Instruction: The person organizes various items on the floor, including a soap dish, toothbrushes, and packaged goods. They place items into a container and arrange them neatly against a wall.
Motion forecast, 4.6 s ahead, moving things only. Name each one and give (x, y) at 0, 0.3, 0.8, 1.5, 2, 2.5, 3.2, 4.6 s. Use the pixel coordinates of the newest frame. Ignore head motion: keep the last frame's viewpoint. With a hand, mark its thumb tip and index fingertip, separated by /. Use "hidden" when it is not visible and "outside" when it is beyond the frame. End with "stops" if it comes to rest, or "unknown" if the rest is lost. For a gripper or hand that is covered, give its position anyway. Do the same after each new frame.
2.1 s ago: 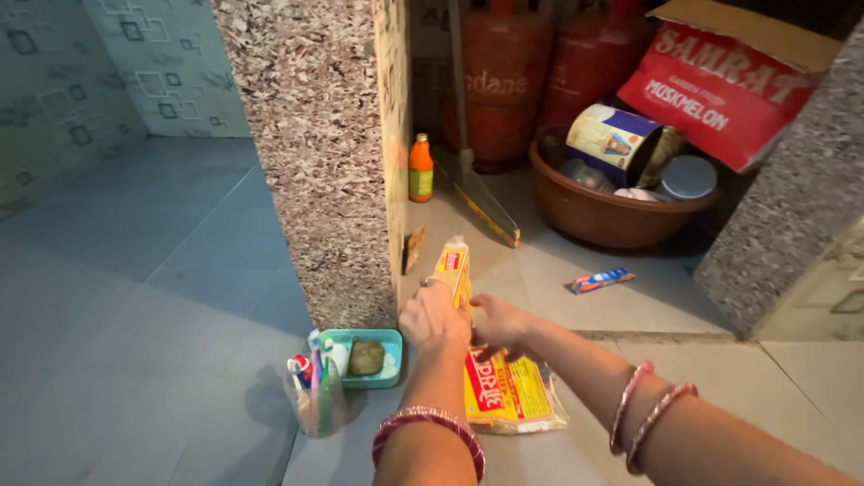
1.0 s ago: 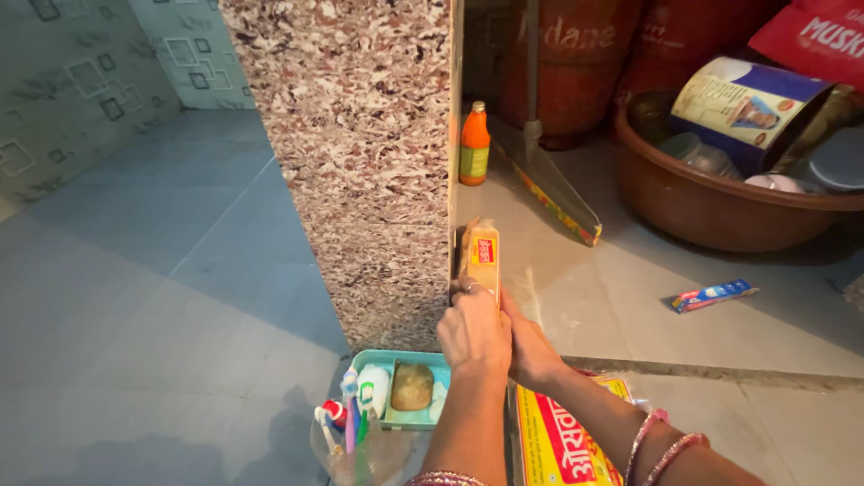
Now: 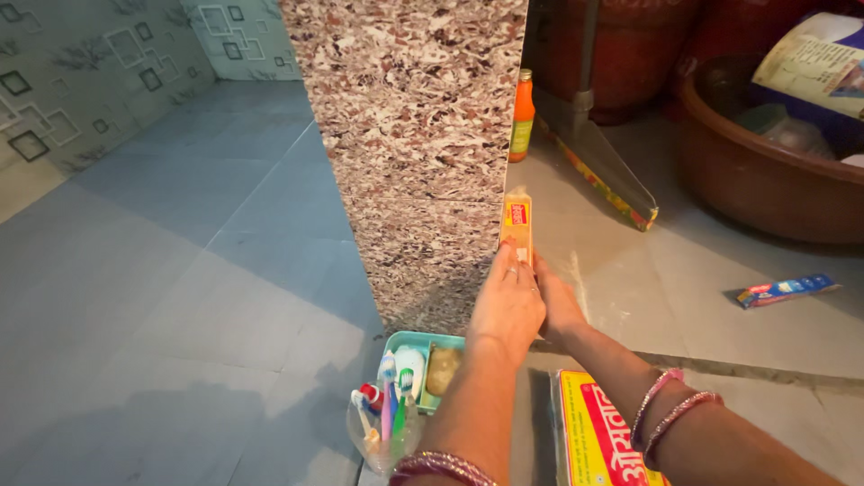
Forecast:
large tan and yellow soap pack: (517, 234) (515, 236) (518, 231) (514, 263) stops
smaller yellow soap packet: (603, 435) (603, 435) (603, 435) (603, 435) (603, 435) (603, 435) (603, 435) (625, 447)
left hand: (525, 307)/(524, 272) (526, 304)/(525, 260) (535, 319)/(540, 261) (516, 337)/(516, 286) (540, 412)/(551, 333) (564, 402)/(586, 335) (589, 405)/(606, 351) (620, 429)/(614, 361)
right hand: (518, 286)/(529, 249) (523, 270)/(528, 257) (541, 344)/(553, 260) (580, 373)/(570, 278) (633, 418)/(617, 322) (667, 441)/(651, 346) (685, 452)/(716, 432) (633, 444)/(632, 438)

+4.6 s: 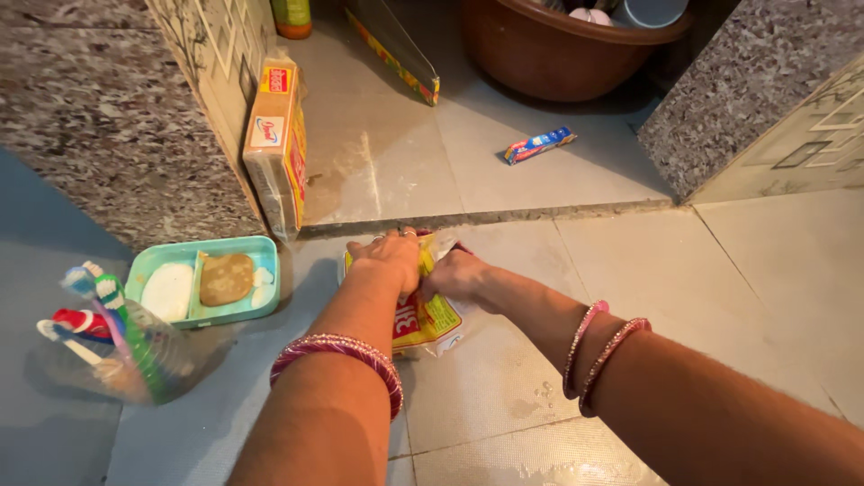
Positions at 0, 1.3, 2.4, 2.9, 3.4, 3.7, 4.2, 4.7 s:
smaller yellow soap packet: (421, 304) (371, 323) (374, 343) (379, 337) (374, 337) (365, 333) stops
left hand: (412, 288)/(406, 230) (318, 292)/(314, 274) (304, 299)/(321, 289) (300, 272)/(313, 264) (284, 281)/(297, 272) (272, 282)/(287, 275) (273, 267)/(287, 268) (295, 366)/(277, 259)
right hand: (423, 298)/(425, 294) (420, 337)/(394, 282) (441, 302)/(439, 263) (471, 301)/(454, 278) (460, 283)/(459, 279) (445, 287)/(443, 273) (434, 281)/(435, 274) (445, 332)/(426, 222)

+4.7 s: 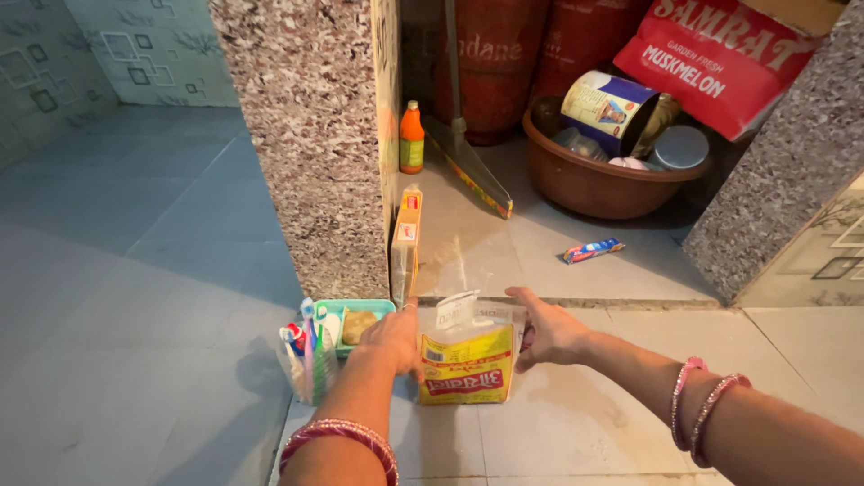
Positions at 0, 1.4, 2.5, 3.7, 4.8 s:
smaller yellow soap packet: (466, 362) (463, 354) (471, 381) (458, 329) (455, 288)
left hand: (417, 379)/(409, 309) (440, 342)/(433, 350) (438, 354)/(426, 364) (427, 310)/(429, 309) (421, 300)/(424, 308)
right hand: (520, 369)/(507, 293) (485, 339)/(486, 350) (482, 358)/(503, 401) (490, 296)/(478, 313) (437, 283)/(475, 271)

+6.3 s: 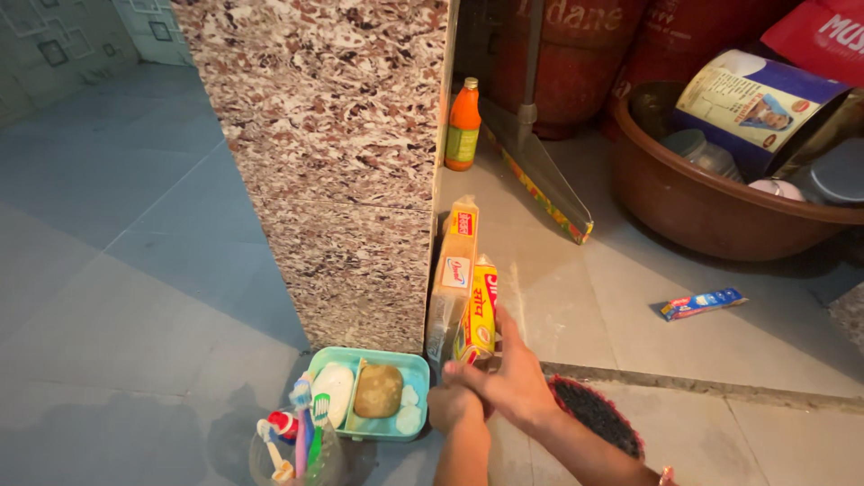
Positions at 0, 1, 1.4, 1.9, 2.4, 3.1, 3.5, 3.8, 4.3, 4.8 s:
smaller yellow soap packet: (477, 313) (486, 308) (484, 301) (483, 296) (485, 291) (481, 294) (476, 291) (482, 297) stops
left hand: (448, 365)/(466, 386) (469, 367)/(463, 361) (464, 357)/(462, 358) (465, 352)/(458, 361) (466, 349)/(462, 368) (546, 376)/(505, 317) (531, 381)/(504, 326) (541, 402)/(527, 355) (575, 433)/(571, 397) (593, 449)/(586, 409)
right hand: (456, 364)/(495, 306) (493, 358)/(494, 309) (492, 345)/(496, 298) (488, 339)/(491, 304) (485, 338)/(483, 311) (493, 261)/(481, 283) (491, 271)/(487, 281) (523, 316)/(528, 342) (594, 399)/(592, 399) (684, 476)/(678, 450)

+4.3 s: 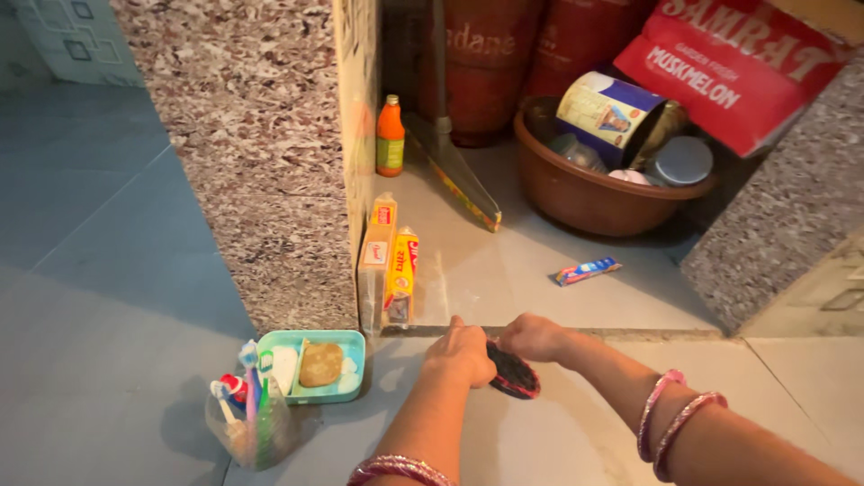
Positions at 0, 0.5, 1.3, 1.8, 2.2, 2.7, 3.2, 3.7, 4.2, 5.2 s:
blue toothpaste carton: (587, 270) (587, 270) (587, 270) (587, 270) (587, 270) (587, 270) (596, 269) (597, 274) (597, 284) (557, 297)
left hand: (481, 371)/(480, 347) (490, 376)/(487, 350) (531, 345)/(532, 323) (534, 318)/(529, 293) (543, 302)/(538, 283) (548, 310)/(543, 285) (556, 304)/(554, 291) (555, 296)/(551, 289) (552, 315)/(547, 288) (545, 309)/(540, 288)
right hand: (499, 348)/(500, 352) (562, 393)/(560, 378) (644, 367)/(628, 330) (615, 341)/(610, 311) (608, 316)/(596, 300) (592, 315)/(575, 276) (578, 308)/(568, 264) (572, 307)/(573, 291) (584, 329)/(580, 299) (573, 324)/(556, 321)

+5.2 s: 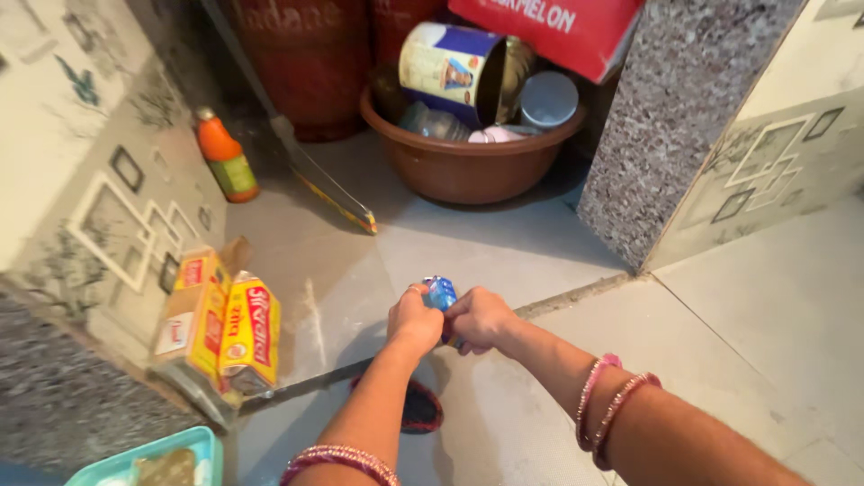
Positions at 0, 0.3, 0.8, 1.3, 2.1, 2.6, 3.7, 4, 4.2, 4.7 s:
blue toothpaste carton: (440, 297) (402, 294) (327, 286) (321, 354) hidden hidden hidden hidden hidden outside
small blue tube with red cap: hidden hidden (362, 236) (362, 236) (362, 236) (362, 236) (360, 243) (371, 256) (375, 266) (377, 334)
left hand: (430, 314)/(423, 289) (404, 309)/(387, 309) (353, 315)/(352, 315) (346, 356)/(302, 342) (357, 341)/(335, 313) (353, 331)/(347, 280) (358, 315)/(357, 232) (358, 319)/(365, 236) (355, 297)/(369, 240) (354, 381)/(361, 316)
right hand: (456, 329)/(439, 328) (420, 328)/(419, 316) (358, 357)/(375, 314) (342, 411)/(351, 384) (401, 313)/(400, 297) (409, 319)/(382, 269) (400, 284)/(365, 236) (402, 284)/(372, 254) (392, 282)/(386, 268) (409, 331)/(400, 321)

